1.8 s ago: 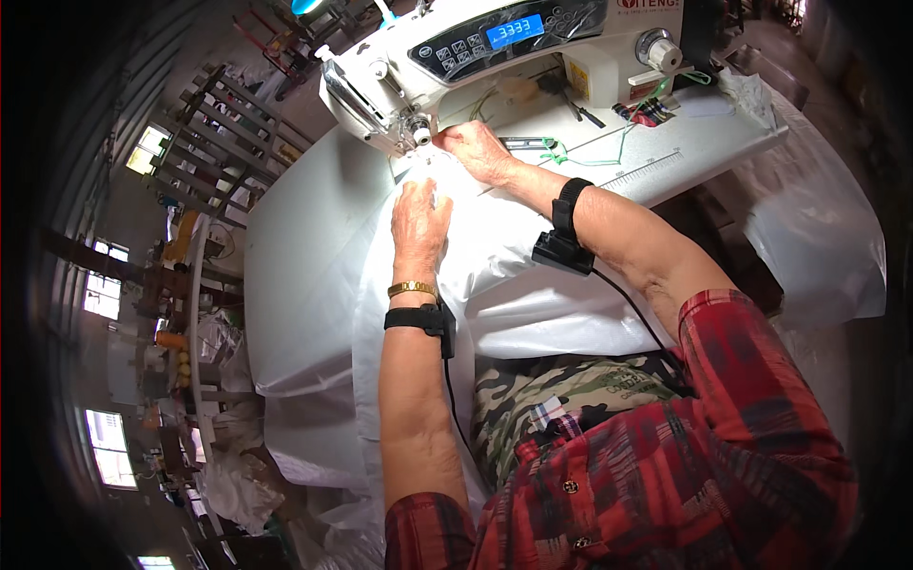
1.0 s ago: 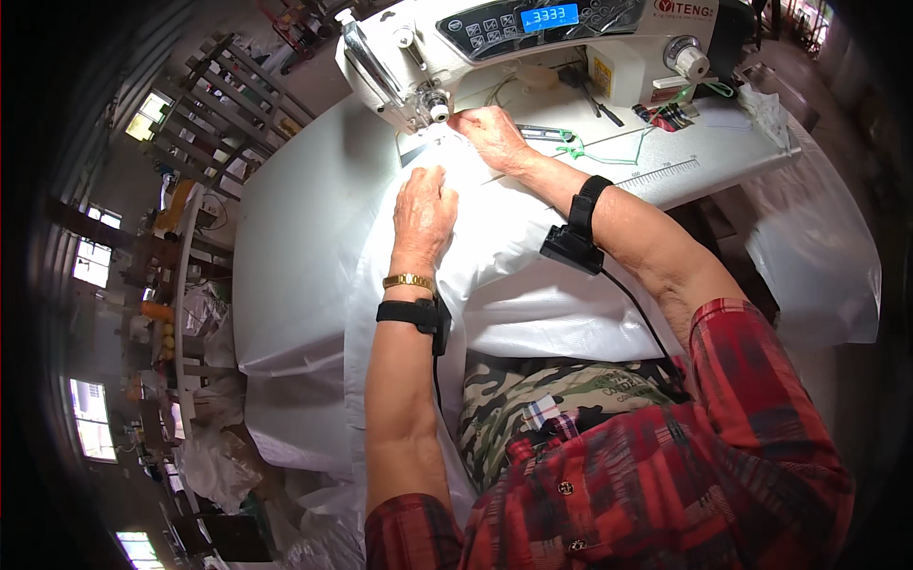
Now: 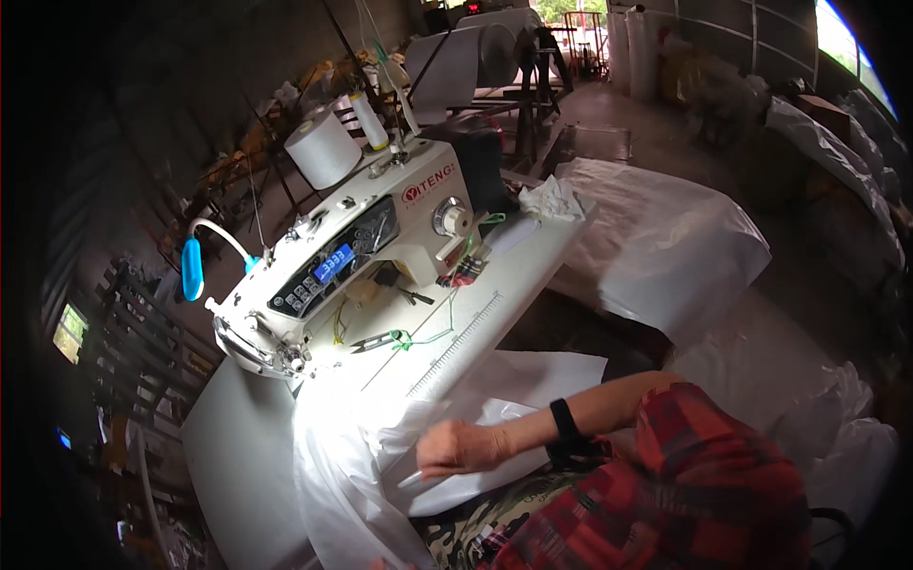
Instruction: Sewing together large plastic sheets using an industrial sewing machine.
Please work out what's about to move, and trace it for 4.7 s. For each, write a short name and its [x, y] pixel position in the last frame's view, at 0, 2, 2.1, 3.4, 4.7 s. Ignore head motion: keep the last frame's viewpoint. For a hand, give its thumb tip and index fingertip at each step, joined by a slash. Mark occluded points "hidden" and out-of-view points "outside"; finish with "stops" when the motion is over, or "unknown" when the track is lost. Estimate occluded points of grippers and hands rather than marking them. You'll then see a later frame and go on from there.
large white plastic sheeting: [364, 463] [362, 518] [357, 521] [364, 507] [359, 507]
left hand: [407, 567]/[387, 561] outside outside outside outside
right hand: [422, 475]/[431, 462] outside outside [436, 564]/[443, 560] outside/[467, 569]

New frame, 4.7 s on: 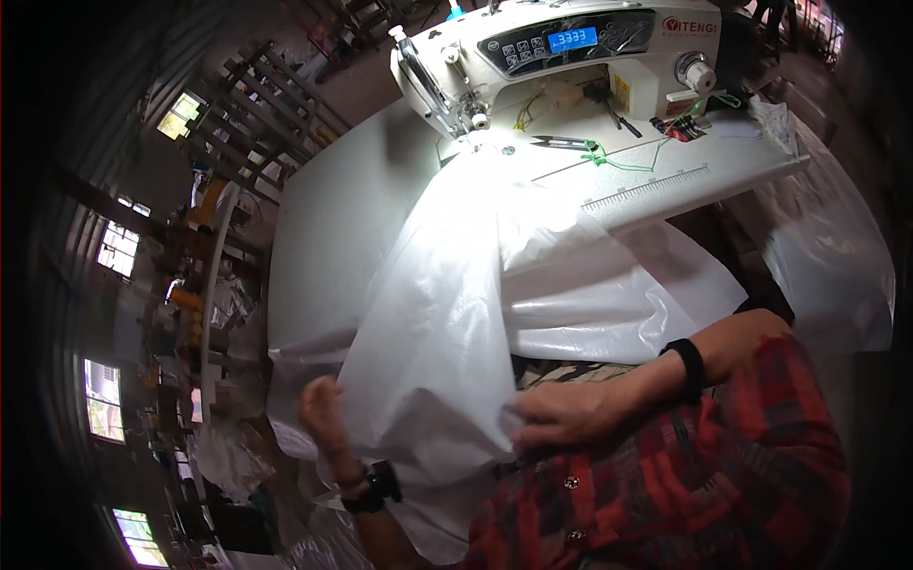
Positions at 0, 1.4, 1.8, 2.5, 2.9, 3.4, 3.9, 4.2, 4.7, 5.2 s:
large white plastic sheeting: [445, 313] [433, 299] [428, 307] [451, 311] [461, 298] [456, 299] [459, 311] [458, 309] [464, 310] [450, 301]
left hand: [328, 382]/[331, 382] [378, 301]/[379, 309] [369, 291]/[367, 304] [506, 370]/[505, 370] [489, 349]/[503, 351] [492, 344]/[498, 360] [512, 341]/[509, 354] [520, 345]/[518, 353] [521, 348]/[518, 354] [436, 340]/[441, 345]
right hand: [521, 442]/[519, 430] [487, 254]/[492, 234] [463, 283]/[462, 293] [510, 382]/[519, 384] [514, 398]/[509, 384] [604, 248]/[617, 232] [588, 349]/[609, 340] [546, 406]/[572, 392] [551, 431]/[569, 417] [540, 325]/[537, 281]

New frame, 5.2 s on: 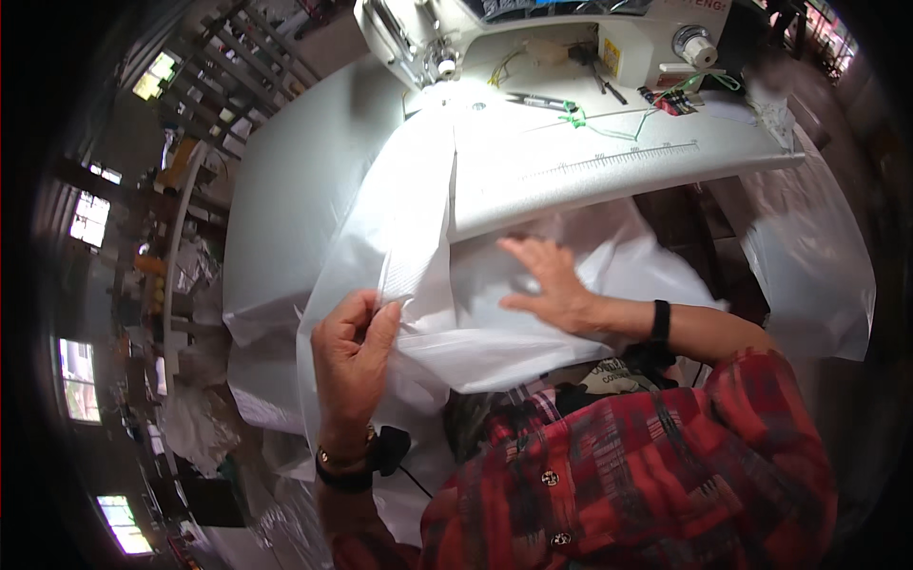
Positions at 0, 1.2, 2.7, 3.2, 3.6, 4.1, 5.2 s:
large white plastic sheeting: [407, 264] [377, 292] [360, 301] [369, 297] [373, 298] [393, 274] [361, 229]
left hand: [389, 307]/[394, 313] [443, 347]/[444, 335] [429, 326]/[423, 317] [431, 331]/[421, 305] [443, 328]/[452, 304] [484, 327]/[490, 307] [445, 147]/[441, 154]
right hand: [507, 294]/[506, 246] [456, 196]/[444, 192] [450, 198]/[450, 187] [448, 171]/[455, 156] [446, 165]/[452, 146] [457, 156]/[466, 135] [461, 145]/[460, 142]

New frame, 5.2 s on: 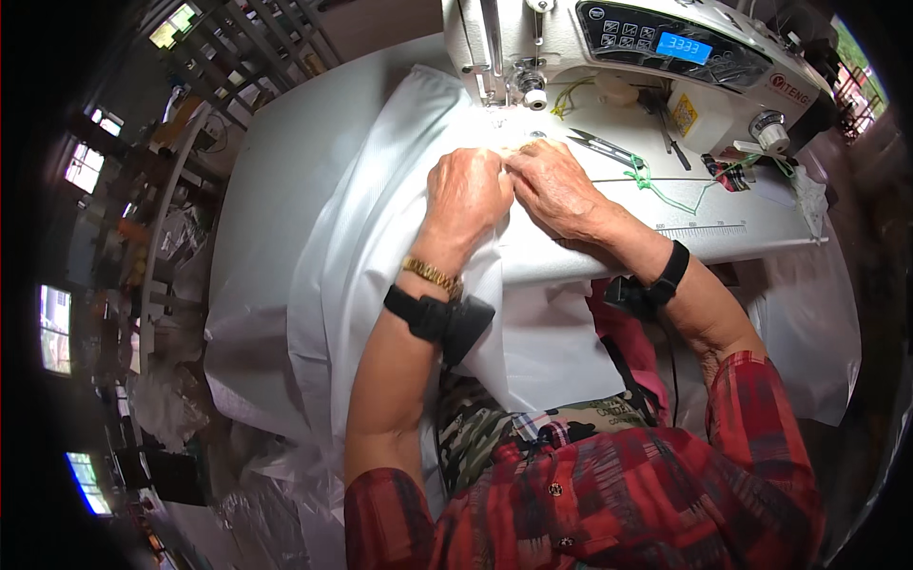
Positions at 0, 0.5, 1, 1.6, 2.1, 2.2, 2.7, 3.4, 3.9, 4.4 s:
large white plastic sheeting: [385, 249] [404, 302] [391, 302] [418, 303] [420, 297] [413, 303] [407, 300] [412, 311] [410, 322] [415, 329]
left hand: [497, 176]/[488, 181] [465, 386]/[453, 359] [362, 436]/[324, 441] [430, 389]/[413, 381] [384, 511]/[379, 503] [370, 540]/[358, 521] [346, 471]/[341, 473] [436, 452]/[422, 453] [327, 496]/[358, 465] [347, 493]/[362, 488]
right hand: [515, 177]/[511, 172] [530, 203]/[517, 175] [501, 374]/[496, 360] [615, 308]/[634, 293] [492, 404]/[500, 390] [450, 402]/[455, 397] [486, 520]/[481, 518] [509, 400]/[506, 382] [470, 445]/[493, 462] [445, 422]/[436, 435]

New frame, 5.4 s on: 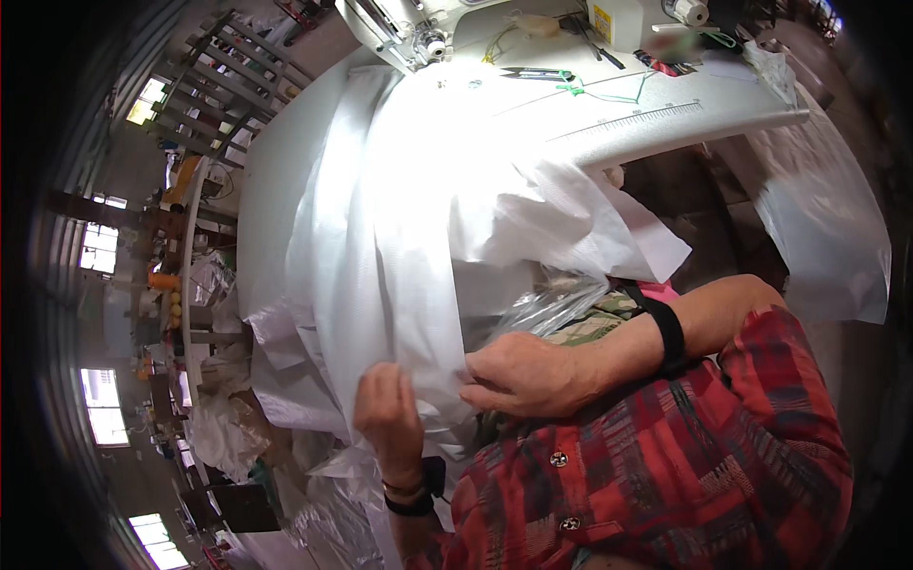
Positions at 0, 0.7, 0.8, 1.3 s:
large white plastic sheeting: [407, 256] [417, 262] [414, 267] [414, 279]
left hand: [413, 372]/[400, 379] [466, 348]/[461, 345] [460, 342]/[458, 338] [481, 337]/[481, 325]
right hand: [467, 397]/[491, 386] [567, 252]/[578, 243] [564, 271]/[578, 268] [499, 386]/[517, 387]

